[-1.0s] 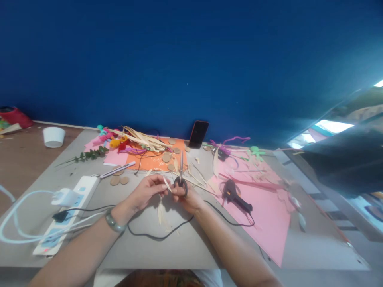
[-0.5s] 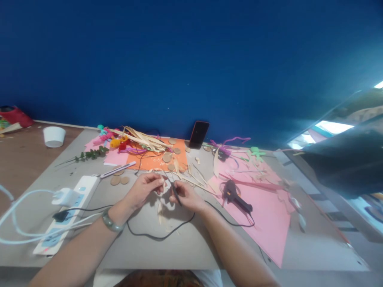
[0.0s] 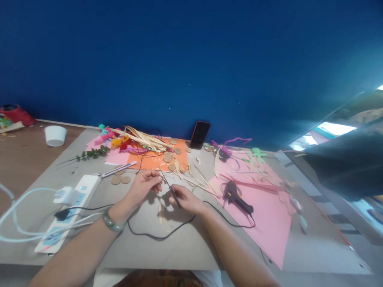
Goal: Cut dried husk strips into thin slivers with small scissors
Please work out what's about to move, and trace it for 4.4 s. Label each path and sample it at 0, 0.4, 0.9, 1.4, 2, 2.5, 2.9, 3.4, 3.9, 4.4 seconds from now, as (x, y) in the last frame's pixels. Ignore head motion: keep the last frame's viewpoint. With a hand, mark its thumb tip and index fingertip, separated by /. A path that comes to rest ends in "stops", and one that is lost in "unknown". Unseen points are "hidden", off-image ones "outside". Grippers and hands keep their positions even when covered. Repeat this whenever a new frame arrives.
small black-handled scissors: (171, 189) (170, 189) (170, 189) (170, 189) (169, 188) (169, 188) (177, 178) (176, 180) (175, 181) (172, 186)
short pale husk strip: (162, 175) (162, 176) (162, 176) (162, 176) (162, 176) (161, 176) (166, 190) (166, 198) (169, 193) (164, 178)
left hand: (163, 177)/(161, 179) (162, 177)/(160, 179) (163, 177)/(160, 180) (163, 176)/(160, 180) (163, 177)/(160, 180) (162, 177)/(160, 180) (170, 185)/(165, 189) (172, 194)/(168, 196) (172, 192)/(168, 193) (165, 180)/(163, 181)
right hand: (168, 199)/(174, 198) (167, 200)/(173, 199) (166, 199)/(173, 199) (166, 197)/(174, 199) (166, 198)/(173, 199) (166, 196)/(174, 198) (172, 186)/(171, 184) (172, 191)/(173, 191) (171, 190)/(175, 190) (169, 195)/(172, 196)

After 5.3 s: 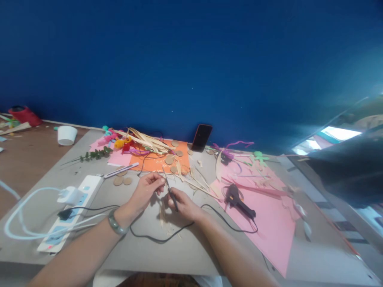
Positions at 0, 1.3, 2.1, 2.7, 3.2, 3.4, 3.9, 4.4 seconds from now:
small black-handled scissors: (169, 190) (170, 191) (194, 172) (201, 167) (200, 167) stops
short pale husk strip: (164, 179) (162, 178) (165, 209) (172, 224) (170, 220) (169, 218) (167, 213) (156, 206)
left hand: (165, 180)/(163, 182) (164, 179)/(161, 182) (158, 205)/(158, 207) (149, 209)/(149, 211) (158, 216)/(158, 220) (165, 200)/(169, 198) (153, 200)/(153, 206) (144, 207)/(144, 211)
right hand: (167, 201)/(172, 202) (167, 199)/(174, 201) (193, 176)/(187, 185) (197, 170)/(193, 178) (195, 171)/(191, 179) stops

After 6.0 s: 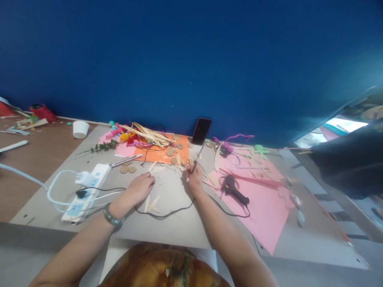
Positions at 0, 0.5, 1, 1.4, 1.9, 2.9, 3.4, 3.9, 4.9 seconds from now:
small black-handled scissors: (196, 160) (196, 160) (196, 161) (194, 161) (186, 161) (165, 163) (201, 162) (207, 158) (211, 159)
short pale husk strip: (155, 185) (155, 185) (155, 185) (155, 185) (158, 182) (157, 175) (160, 187) (159, 187) (148, 180)
short pale husk strip: (147, 203) (147, 201) (146, 199) (146, 197) (150, 192) (160, 178) (154, 196) (155, 196) (147, 186)
left hand: (152, 184)/(154, 186) (146, 199)/(144, 203) (147, 201)/(148, 201) (148, 202)/(154, 185) (160, 187)/(163, 183) (163, 169)/(167, 174) (155, 185)/(160, 183) (154, 185)/(156, 187) (161, 180)/(161, 183)
right hand: (191, 163)/(189, 170) (191, 163)/(188, 170) (192, 163)/(188, 170) (191, 165)/(188, 171) (181, 165)/(184, 171) (166, 175)/(169, 172) (203, 161)/(197, 166) (208, 166)/(203, 168) (207, 169)/(197, 170)

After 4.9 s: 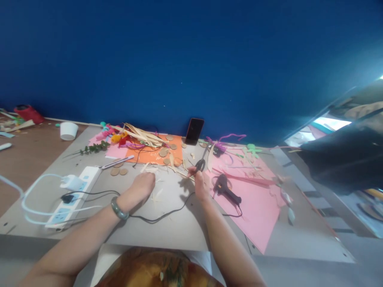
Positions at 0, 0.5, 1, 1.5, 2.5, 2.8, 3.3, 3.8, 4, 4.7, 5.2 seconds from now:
small black-handled scissors: (202, 159) (199, 161) (195, 161) (197, 162) (201, 163) (201, 165) (199, 166) (198, 167) (193, 168) (182, 172) (177, 182)
short pale husk strip: hidden (147, 197) (147, 197) (146, 196) (152, 187) (143, 167) (148, 167) (157, 170) (168, 175) (168, 184) (162, 172)
left hand: (153, 181)/(153, 184) (128, 185)/(129, 188) (152, 200)/(149, 193) (141, 196)/(145, 192) (149, 187)/(152, 182) (138, 164)/(142, 165) (144, 169)/(146, 171) (158, 177)/(157, 175) (171, 182)/(168, 177) (171, 184)/(167, 185) (164, 170)/(162, 173)
right hand: (198, 170)/(189, 170) (203, 171)/(187, 169) (201, 166)/(189, 173) (194, 168)/(193, 173) (193, 172)/(193, 170) (191, 171)/(193, 178) (190, 172)/(193, 177) (188, 172)/(192, 177) (182, 176)/(182, 177) (172, 181)/(176, 182) (171, 190)/(179, 190)

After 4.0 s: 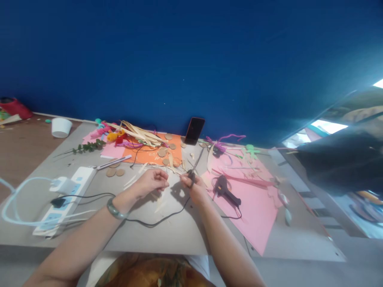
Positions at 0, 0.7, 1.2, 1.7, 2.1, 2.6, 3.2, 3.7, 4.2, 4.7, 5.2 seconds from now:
small black-handled scissors: (194, 169) (182, 173) (177, 183) (172, 187) (170, 187) (171, 188) (171, 187) (176, 182) (179, 180) stops
short pale husk strip: (168, 176) (168, 186) (162, 174) (161, 171) (160, 171) (161, 171) (161, 172) (163, 176) (167, 195) (166, 184) (168, 184)
left hand: (171, 184)/(167, 179) (171, 186)/(167, 187) (163, 171)/(161, 175) (163, 171)/(162, 175) (162, 172)/(161, 175) (162, 171)/(161, 176) (163, 172)/(161, 176) (165, 173)/(162, 177) (171, 190)/(172, 191) (171, 187)/(168, 187) (171, 183)/(167, 185)
right hand: (182, 177)/(183, 178) (172, 182)/(176, 184) (171, 192)/(179, 191) (165, 195)/(176, 197) (165, 195)/(175, 197) (165, 196)/(175, 197) (166, 195)/(177, 198) (171, 187)/(179, 193) (171, 187)/(177, 188) (174, 183)/(179, 185) (172, 184)/(178, 187)

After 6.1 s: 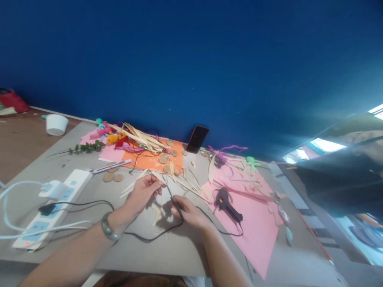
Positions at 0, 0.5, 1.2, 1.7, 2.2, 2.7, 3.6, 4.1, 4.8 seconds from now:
small black-handled scissors: (172, 199) (172, 199) (173, 200) (173, 200) (173, 197) (172, 199) (172, 198) (172, 199) (178, 192)
short pale husk strip: (163, 183) (163, 183) (163, 184) (163, 184) (163, 186) (165, 191) (165, 191) (166, 192) (167, 196)
left hand: (164, 181)/(161, 184) (163, 183)/(161, 186) (163, 183)/(160, 187) (162, 184)/(160, 187) (163, 185)/(163, 190) (166, 193)/(163, 198) (166, 193)/(164, 198) (166, 193)/(164, 199) (166, 198)/(163, 202)
right hand: (169, 210)/(176, 210) (170, 209)/(178, 211) (170, 209)/(178, 212) (170, 209)/(180, 211) (170, 207)/(178, 209) (170, 211)/(175, 212) (170, 211)/(175, 212) (169, 211)/(175, 212) (172, 199)/(180, 204)

